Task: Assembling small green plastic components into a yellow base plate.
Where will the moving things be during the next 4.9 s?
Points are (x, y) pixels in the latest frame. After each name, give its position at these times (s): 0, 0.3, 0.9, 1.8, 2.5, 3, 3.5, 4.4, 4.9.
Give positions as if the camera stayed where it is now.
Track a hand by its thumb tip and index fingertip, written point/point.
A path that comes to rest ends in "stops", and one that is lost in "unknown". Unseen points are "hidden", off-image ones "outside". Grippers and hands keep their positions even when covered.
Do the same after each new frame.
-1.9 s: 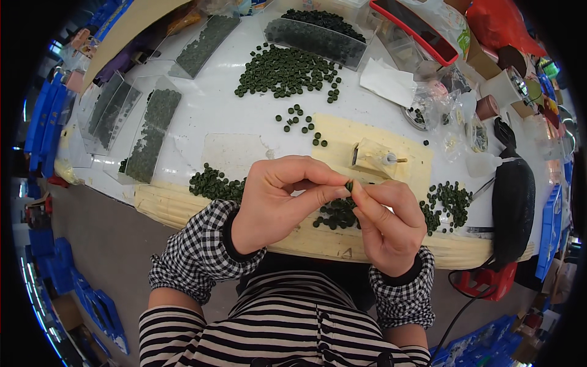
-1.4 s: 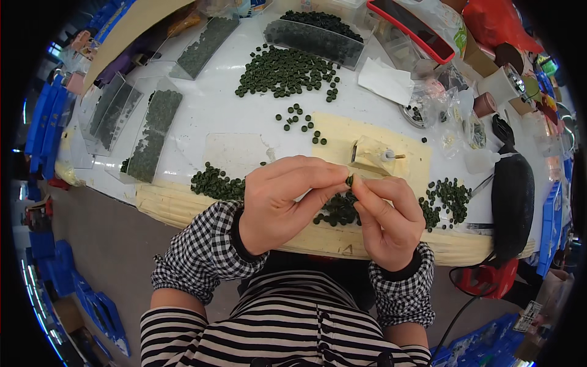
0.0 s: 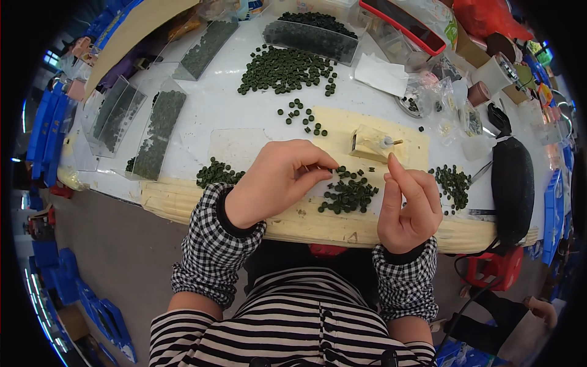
small green plastic ring: hidden (337, 168) (338, 161) (340, 163) (336, 149) (338, 154) (339, 157) (341, 154) (341, 164)
thin applicator needle with brown handle: (397, 142) (397, 142) (412, 142) (362, 161) (377, 147) (386, 137) stops
left hand: (325, 178)/(334, 166) (329, 167)/(345, 158) (330, 155)/(347, 154) (331, 151)/(352, 156) (330, 157)/(341, 140) (331, 165)/(341, 144) (331, 168)/(339, 142) (329, 168)/(337, 148) (329, 174)/(335, 158)
right hand: (391, 177)/(392, 155) (408, 164)/(411, 147) (414, 150)/(422, 142) (370, 159)/(373, 154) (399, 141)/(406, 132) (356, 177)/(352, 149) (351, 181)/(344, 152) (349, 181)/(343, 149) (350, 187)/(340, 159)

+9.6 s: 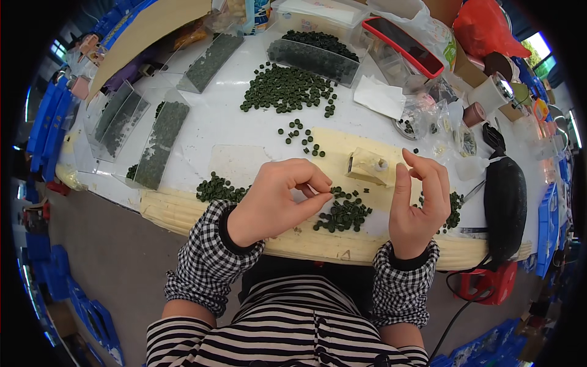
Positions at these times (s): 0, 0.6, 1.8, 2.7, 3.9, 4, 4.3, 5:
small green plastic ring: hidden (336, 183) (344, 193) (337, 184) stops
thin applicator needle with brown handle: (390, 166) (401, 172) (385, 187) (380, 159) stops
left hand: (325, 199)/(323, 193) (327, 182)/(342, 175) (336, 193)/(346, 184) (329, 189)/(338, 179) (327, 191)/(335, 175) stops
right hand: (400, 169)/(407, 153) (403, 173)/(410, 165) (396, 186)/(397, 178) (352, 219)/(356, 220) (346, 202)/(343, 176) (345, 203)/(342, 177) stops

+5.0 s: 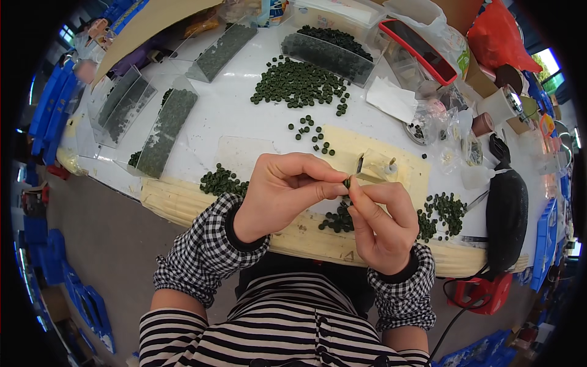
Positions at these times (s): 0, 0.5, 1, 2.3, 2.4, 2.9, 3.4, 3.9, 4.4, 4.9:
right hand: (349, 205)/(350, 179) (381, 212)/(396, 207) outside (370, 218)/(370, 194) (360, 215)/(360, 189) (352, 214)/(353, 188) stops

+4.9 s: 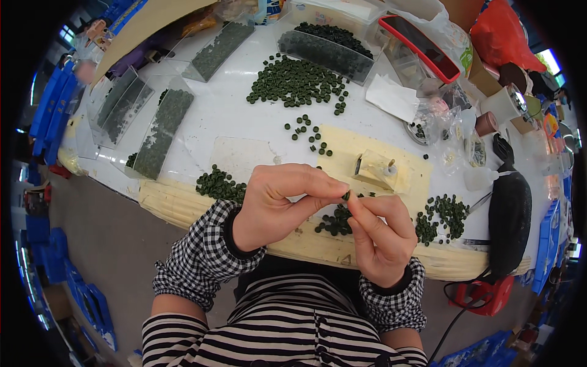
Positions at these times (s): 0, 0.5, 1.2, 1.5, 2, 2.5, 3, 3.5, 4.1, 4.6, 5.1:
small green plastic ring: hidden hidden hidden hidden hidden hidden hidden (307, 206) (360, 182) (363, 187) (364, 187)
thin applicator needle with brown handle: (392, 163) (392, 163) (392, 163) (392, 163) (392, 163) (392, 163) (392, 163) (392, 163) (394, 162) (394, 188) (394, 187)
handful of green plastic rings: (305, 132) (305, 132) (315, 147) (319, 163) (326, 190) (332, 214) (321, 203) (321, 203) hidden hidden hidden
right hand: (348, 218)/(349, 193) (357, 210)/(360, 188) (364, 213)/(369, 194) (364, 211)/(369, 192) (379, 213)/(384, 193) (391, 205)/(390, 188) (408, 206)/(409, 187) (410, 186)/(414, 168) (401, 165)/(408, 158) (407, 180)/(407, 174) (406, 177)/(405, 173)

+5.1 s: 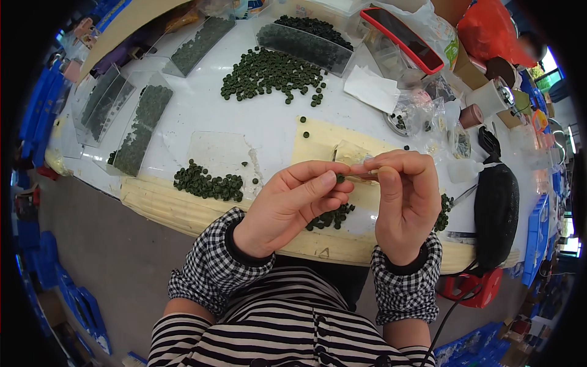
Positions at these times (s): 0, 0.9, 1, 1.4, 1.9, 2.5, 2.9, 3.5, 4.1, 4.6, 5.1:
thin applicator needle with brown handle: (369, 177) (378, 162) stops
left hand: (324, 172)/(347, 167) (324, 181)/(328, 161) (326, 185)/(329, 164) (327, 191)/(331, 175) (326, 192)/(331, 181) (327, 194)/(332, 177) (327, 193)/(331, 179) (327, 195)/(331, 179) (329, 194)/(335, 177) (328, 196)/(334, 178) (328, 199)/(336, 181)
right hand: (382, 167)/(382, 164) (367, 186)/(369, 168) (355, 193)/(355, 172) (343, 204)/(340, 178) (341, 207)/(338, 182) (341, 206)/(339, 180) (341, 207)/(340, 181) (341, 207)/(342, 181) (353, 194)/(352, 178) (360, 196)/(373, 197) (349, 203)/(348, 184)

